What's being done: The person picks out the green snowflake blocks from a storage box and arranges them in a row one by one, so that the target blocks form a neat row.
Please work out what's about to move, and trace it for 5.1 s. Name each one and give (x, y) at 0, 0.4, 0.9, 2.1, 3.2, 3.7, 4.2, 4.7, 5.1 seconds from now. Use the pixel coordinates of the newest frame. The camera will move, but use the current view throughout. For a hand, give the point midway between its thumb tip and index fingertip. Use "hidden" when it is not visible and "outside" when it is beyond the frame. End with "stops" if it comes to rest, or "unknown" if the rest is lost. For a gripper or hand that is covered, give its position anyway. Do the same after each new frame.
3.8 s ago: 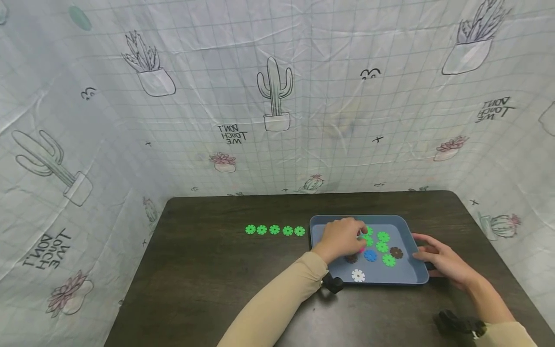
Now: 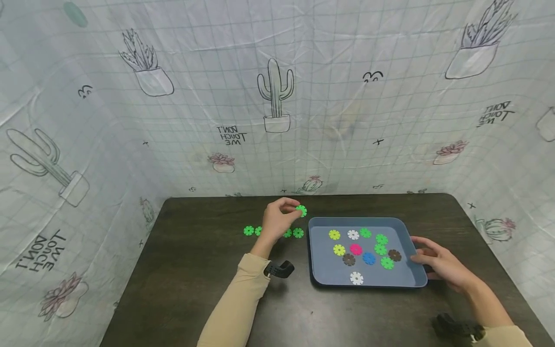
green snowflake block: (301, 210) (267, 207) (235, 218) (238, 228) stops
left hand: (310, 207) (276, 204) (245, 215) (247, 222) (336, 216) (384, 239) (398, 254) (399, 261) (399, 262)

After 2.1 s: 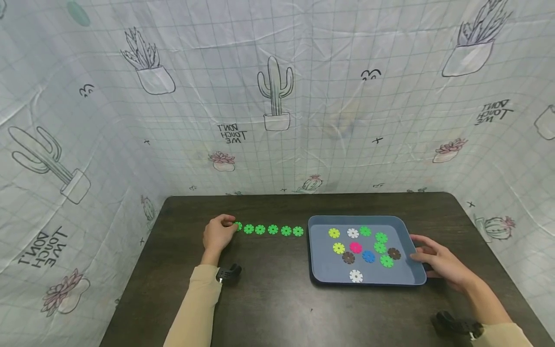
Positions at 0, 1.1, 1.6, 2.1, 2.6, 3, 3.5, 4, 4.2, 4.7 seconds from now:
green snowflake block: (387, 260) (387, 260) (387, 260) (387, 260) (387, 261) (387, 260) (387, 261) (384, 263) (378, 260) (361, 245)
left hand: (247, 220) (336, 214) (383, 236) (398, 252) (399, 259) (399, 261) (399, 261) (395, 258) (390, 253) (372, 238)

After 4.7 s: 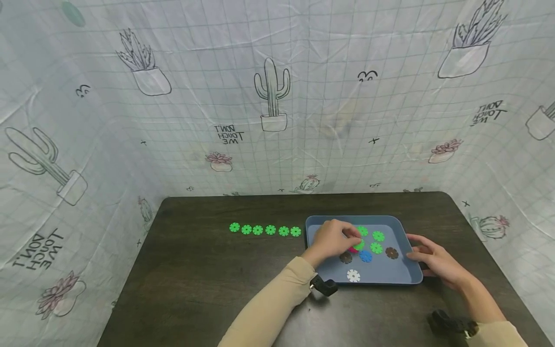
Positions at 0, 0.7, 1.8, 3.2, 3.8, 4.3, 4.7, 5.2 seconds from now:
green snowflake block: (358, 245) (317, 225) (229, 225) hidden (224, 227) stops
left hand: (369, 238) (325, 220) (237, 221) (240, 218) (270, 214) (304, 215) (333, 221) (369, 234)

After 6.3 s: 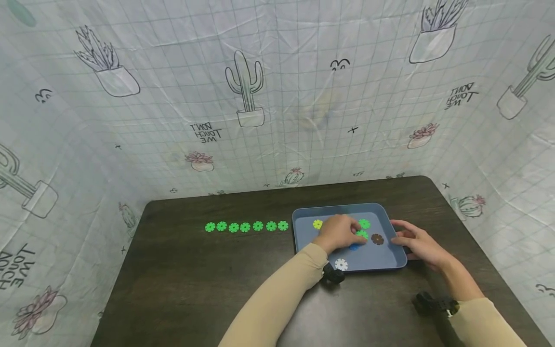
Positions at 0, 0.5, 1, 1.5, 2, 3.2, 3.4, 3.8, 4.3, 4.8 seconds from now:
green snowflake block: (362, 235) (361, 238) (360, 239) (347, 232) (325, 225) (259, 213) (247, 213) (217, 214) (198, 224) (197, 226)
left hand: (371, 235) (370, 237) (367, 234) (354, 227) (332, 220) (265, 210) (252, 210) (223, 211) (205, 222) (204, 224)

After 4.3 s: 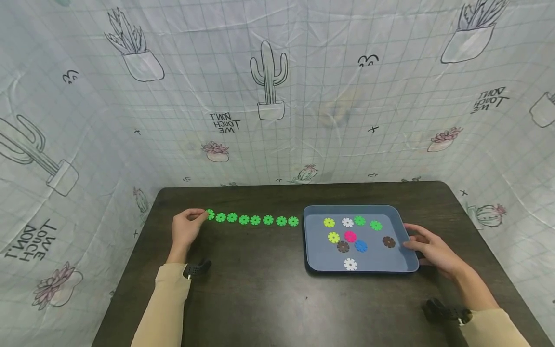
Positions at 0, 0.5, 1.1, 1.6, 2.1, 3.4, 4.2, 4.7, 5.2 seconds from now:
left hand: (216, 212) (215, 214) (217, 212) (237, 207) (268, 207) (363, 216) (386, 224) stops

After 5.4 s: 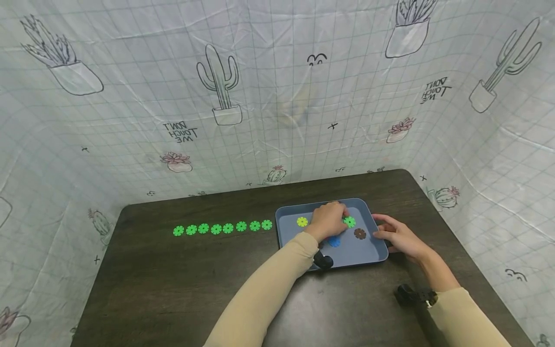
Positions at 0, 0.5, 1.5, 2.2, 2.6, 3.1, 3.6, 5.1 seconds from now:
green snowflake block: (349, 222) (350, 223) (324, 209) (302, 205) (281, 205) (243, 203) (216, 208) (166, 232)
left hand: (356, 219) (356, 221) (330, 208) (308, 204) (287, 203) (250, 202) (222, 207) (171, 232)

